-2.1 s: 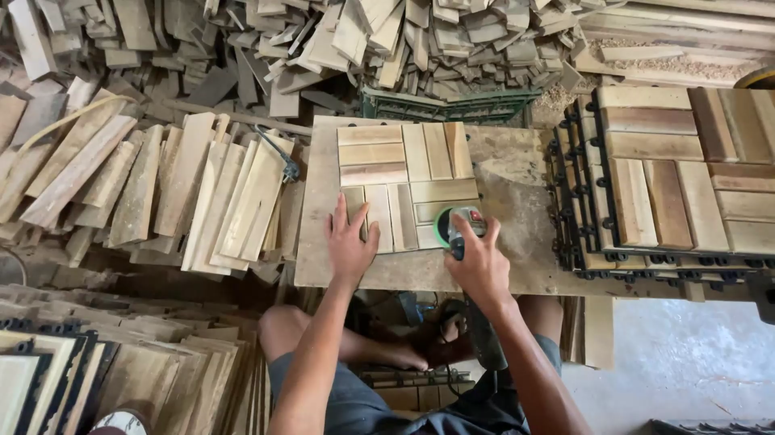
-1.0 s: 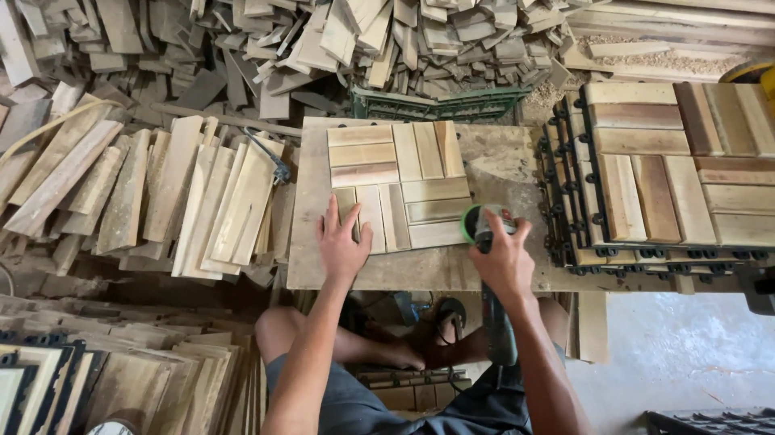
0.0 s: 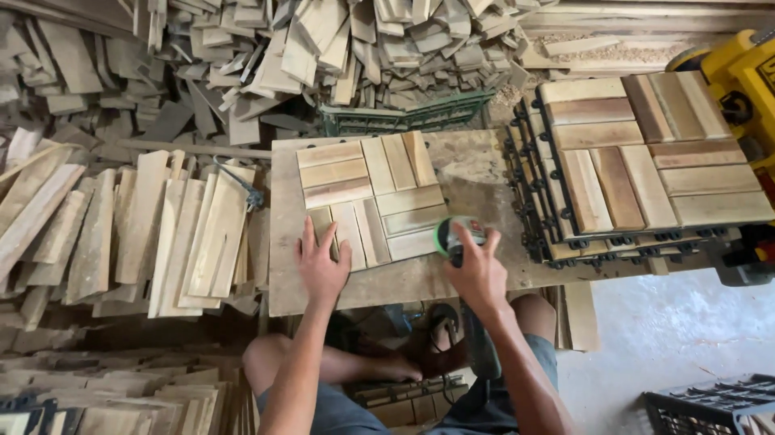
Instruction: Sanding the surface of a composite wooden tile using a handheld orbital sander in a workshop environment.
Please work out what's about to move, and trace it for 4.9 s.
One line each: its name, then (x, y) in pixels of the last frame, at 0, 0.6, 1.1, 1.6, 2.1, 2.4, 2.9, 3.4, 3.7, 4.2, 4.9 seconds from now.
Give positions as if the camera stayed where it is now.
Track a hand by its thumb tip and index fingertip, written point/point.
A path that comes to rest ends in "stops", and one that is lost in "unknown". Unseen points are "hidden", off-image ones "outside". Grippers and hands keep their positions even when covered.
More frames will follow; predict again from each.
handheld power sander with green pad: (461, 240) (446, 232) (397, 233) (454, 218) (404, 221) (417, 216) (451, 207) (439, 210) (405, 216) (453, 209) (452, 207)
right hand: (449, 267)/(456, 228) (439, 263)/(440, 226) (391, 266)/(386, 226) (444, 244)/(450, 207) (398, 248)/(395, 211) (410, 241)/(408, 207) (440, 232)/(446, 195) (429, 233)/(434, 197) (397, 247)/(394, 208) (440, 232)/(449, 197) (442, 233)/(448, 195)

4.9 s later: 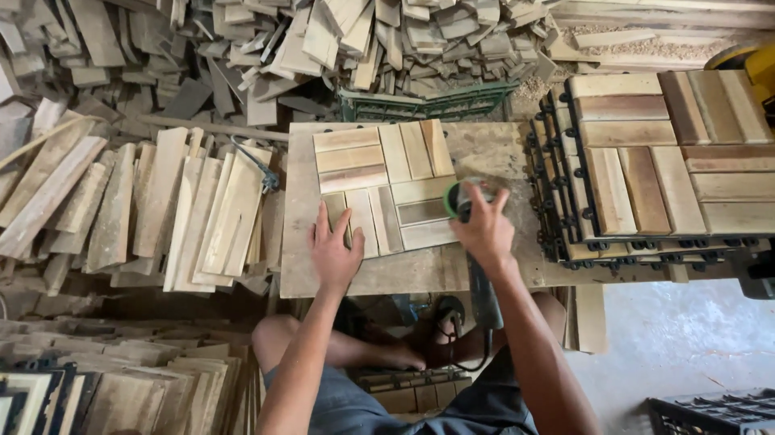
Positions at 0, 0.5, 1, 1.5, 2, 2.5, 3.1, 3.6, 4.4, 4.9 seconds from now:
handheld power sander with green pad: (470, 202) (419, 208) (472, 201) (441, 207) (428, 207) (466, 200) (415, 204) (478, 196) (461, 195) (415, 195)
right hand: (458, 227)/(466, 189) (410, 238)/(407, 200) (456, 225)/(467, 188) (433, 233)/(434, 198) (420, 234)/(422, 197) (454, 225)/(460, 187) (404, 234)/(403, 196) (462, 219)/(468, 181) (448, 218)/(452, 183) (406, 223)/(405, 186)

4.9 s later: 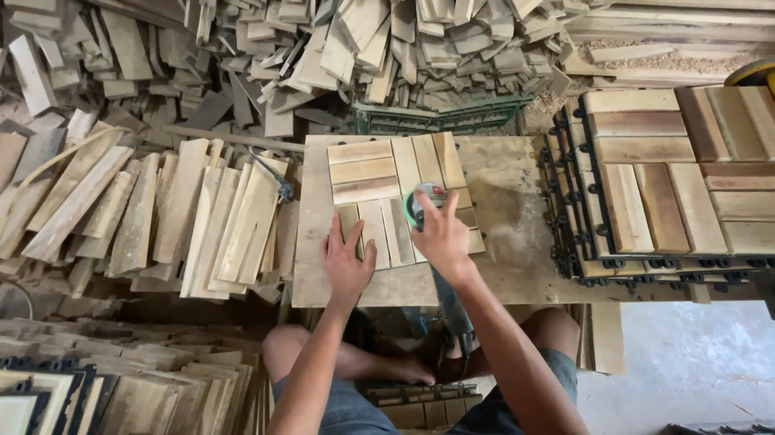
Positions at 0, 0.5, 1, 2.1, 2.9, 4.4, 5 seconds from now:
handheld power sander with green pad: (426, 205) (481, 199) (429, 200) (428, 203) (473, 209) (470, 218) (428, 221)
right hand: (417, 232)/(417, 196) (469, 218)/(477, 184) (420, 225)/(420, 189) (420, 229)/(419, 193) (461, 228)/(467, 195) (456, 242)/(466, 204) (421, 248)/(420, 211)

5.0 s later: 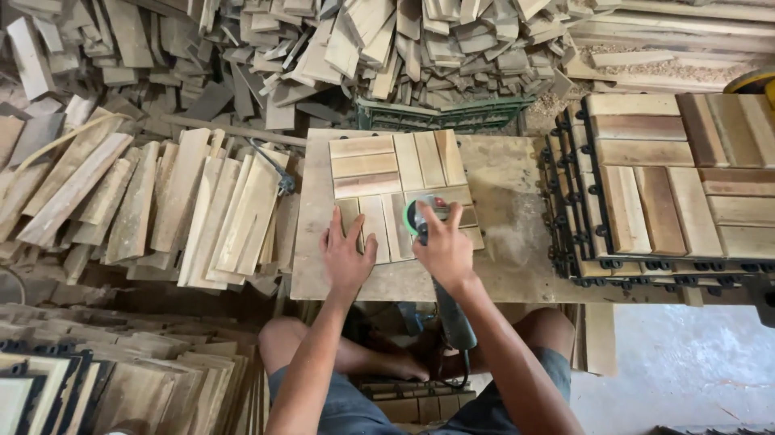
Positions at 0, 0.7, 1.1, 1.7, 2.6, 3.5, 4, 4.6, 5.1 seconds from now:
handheld power sander with green pad: (427, 217) (477, 206) (425, 204) (469, 198) (478, 197) (460, 222) (436, 225) (489, 229) (458, 245)
right hand: (420, 244)/(420, 208) (465, 228)/(475, 193) (417, 230)/(417, 193) (456, 220)/(464, 186) (464, 219)/(470, 183) (448, 245)/(456, 210) (426, 252)/(428, 215) (473, 251)/(488, 215) (445, 273)/(452, 236)

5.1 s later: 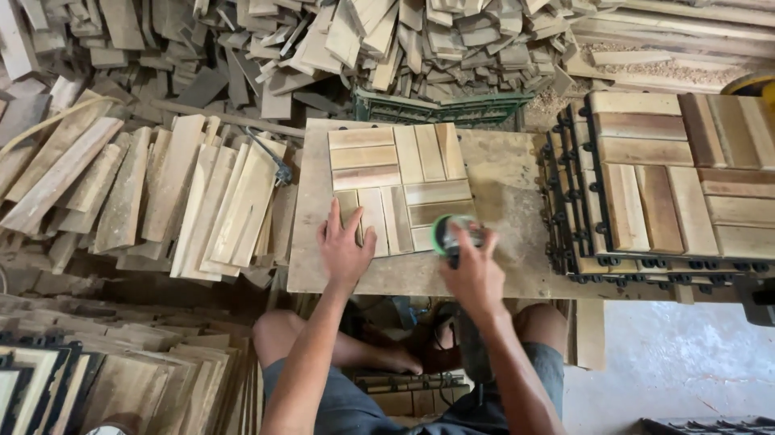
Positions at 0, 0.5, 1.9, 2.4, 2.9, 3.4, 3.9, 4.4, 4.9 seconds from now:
handheld power sander with green pad: (458, 238) (461, 242) (460, 240) (482, 239) (444, 237) (497, 233) (431, 236) (500, 228) (434, 234)
right hand: (444, 266)/(452, 228) (446, 268)/(455, 231) (445, 268)/(455, 233) (469, 267)/(479, 230) (431, 267)/(436, 230) (483, 257)/(495, 222) (421, 269)/(422, 229) (487, 252)/(499, 216) (423, 265)/(424, 227)

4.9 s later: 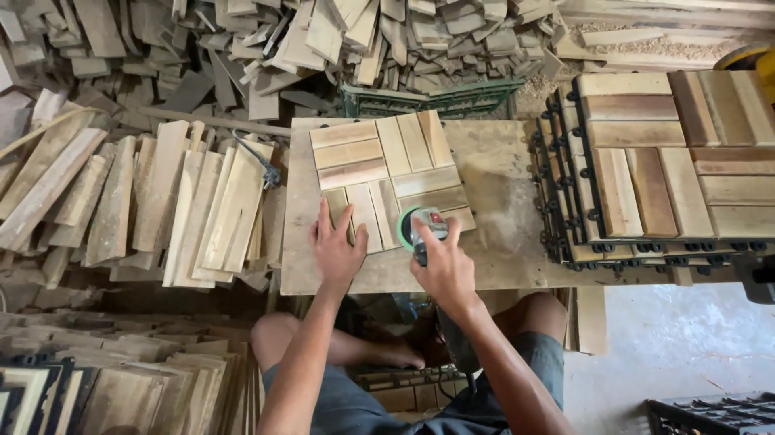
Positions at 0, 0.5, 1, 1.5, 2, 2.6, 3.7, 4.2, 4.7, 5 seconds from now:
handheld power sander with green pad: (424, 231) (465, 228) (454, 226) (490, 213) (427, 214) (450, 204) (438, 194) (439, 188) (468, 170) (428, 176)
right hand: (415, 262)/(414, 224) (457, 255)/(460, 217) (444, 255)/(451, 217) (478, 234)/(488, 198) (419, 246)/(416, 206) (439, 229)/(445, 193) (425, 219)/(427, 181) (427, 214)/(431, 176) (455, 191)/(460, 158) (417, 202)/(417, 168)

